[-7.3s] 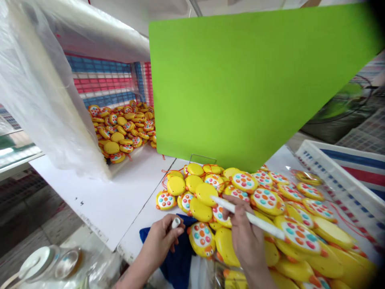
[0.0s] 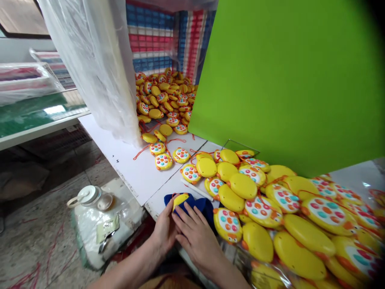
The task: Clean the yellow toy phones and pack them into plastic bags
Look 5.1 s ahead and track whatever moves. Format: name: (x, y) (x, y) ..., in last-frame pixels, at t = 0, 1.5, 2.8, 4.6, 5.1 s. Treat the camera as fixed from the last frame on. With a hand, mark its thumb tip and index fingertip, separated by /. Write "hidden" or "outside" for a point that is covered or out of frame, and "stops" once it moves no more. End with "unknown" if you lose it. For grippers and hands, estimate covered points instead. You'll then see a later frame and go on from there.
dark blue cloth: (196, 209) (199, 233) (235, 240) stops
yellow toy phone: (181, 201) (183, 201) (201, 214) (292, 167) (292, 167)
yellow toy phone: (164, 161) (164, 161) (164, 161) (206, 209) (206, 207)
left hand: (175, 200)/(181, 196) (169, 192)/(176, 185) (208, 234)/(193, 190) (209, 203)/(206, 191) (217, 225)/(202, 185)
right hand: (177, 235)/(168, 214) (197, 219)/(193, 207) (212, 210)/(206, 195) (220, 209)/(214, 192) (221, 207)/(213, 192)

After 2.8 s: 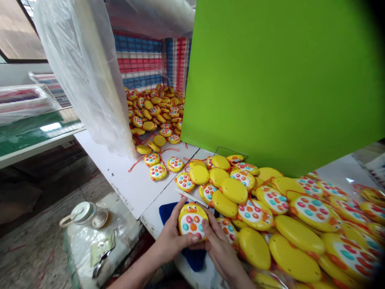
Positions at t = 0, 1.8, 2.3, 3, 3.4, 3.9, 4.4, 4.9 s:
yellow toy phone: (193, 222) (270, 170) (270, 170) (270, 170) hidden hidden hidden hidden
yellow toy phone: (158, 171) (199, 217) (199, 215) (276, 184) (270, 163) stops
yellow toy phone: (175, 164) (175, 164) (175, 164) (175, 164) (176, 162) (204, 206) (219, 211) (211, 215)
left hand: (199, 242)/(186, 198) (200, 210)/(198, 198) (208, 232)/(194, 193) (179, 180)/(181, 168) (180, 168)/(177, 159) (193, 191)/(201, 196) (203, 203)/(207, 195) (209, 209)/(207, 195)
right hand: (204, 217)/(200, 203) (211, 215)/(206, 199) (211, 214)/(206, 199) (263, 203)/(294, 190) (225, 217)/(220, 202) (204, 222)/(210, 197) (218, 217)/(218, 201) (223, 217)/(219, 199)

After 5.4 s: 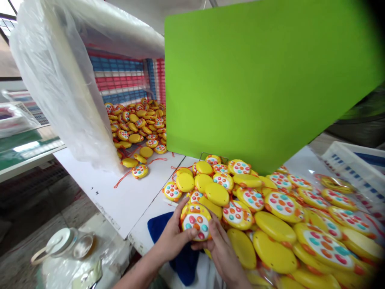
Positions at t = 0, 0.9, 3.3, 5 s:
yellow toy phone: (196, 222) hidden (242, 197) (242, 197)
yellow toy phone: (140, 171) (139, 170) (193, 227) hidden
left hand: (196, 227)/(190, 199) (157, 179)/(154, 170) (191, 218)/(192, 206) (164, 148)/(161, 143)

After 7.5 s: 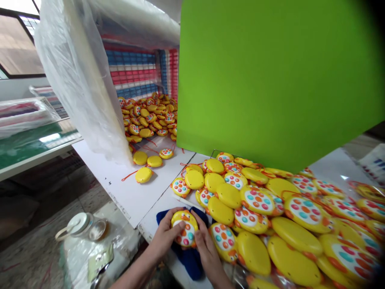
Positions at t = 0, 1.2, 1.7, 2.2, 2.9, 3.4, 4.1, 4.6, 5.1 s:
yellow toy phone: (185, 228) (187, 231) (189, 229) (276, 184) (282, 184) stops
yellow toy phone: (144, 174) (144, 174) (144, 174) (146, 170) (192, 228) (198, 217) (194, 222) (197, 220) (242, 192)
left hand: (184, 222)/(183, 210) (181, 210)/(189, 214) (173, 199)/(179, 201) (151, 174)/(148, 169) (193, 207)/(194, 202) (202, 240)/(189, 194) (191, 214)/(192, 204) (194, 212)/(196, 202) (176, 187)/(176, 176)
right hand: (197, 229)/(193, 213) (196, 228)/(192, 214) (202, 226)/(200, 211) (263, 209)/(284, 198) (198, 224)/(196, 207) (206, 220)/(208, 209) (205, 219)/(202, 207) (207, 216)/(203, 206) (257, 200)/(249, 191)

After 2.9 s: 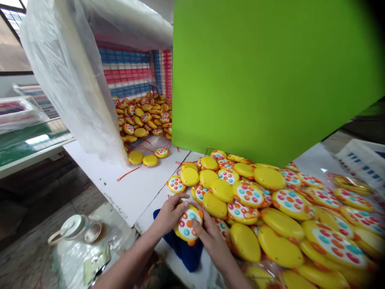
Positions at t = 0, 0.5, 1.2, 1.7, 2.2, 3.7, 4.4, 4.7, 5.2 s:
yellow toy phone: (188, 223) (194, 212) (190, 217) (193, 215) (234, 186) (264, 185) stops
yellow toy phone: (150, 161) (150, 161) (150, 161) (150, 161) (150, 161) (182, 218) (181, 220) stops
left hand: (189, 203)/(190, 198) (198, 232)/(184, 190) (187, 209)/(188, 199) (190, 207)/(191, 197) (172, 185)/(172, 174) (185, 230)/(179, 200) (179, 212)/(179, 205) (175, 213)/(179, 203) (182, 222)/(179, 203)
right hand: (194, 218)/(191, 203) (201, 214)/(203, 204) (200, 214)/(197, 203) (202, 210)/(199, 201) (248, 192)/(240, 185) (189, 218)/(189, 205) (180, 232)/(190, 204) (187, 220)/(189, 205) (190, 219)/(188, 206)

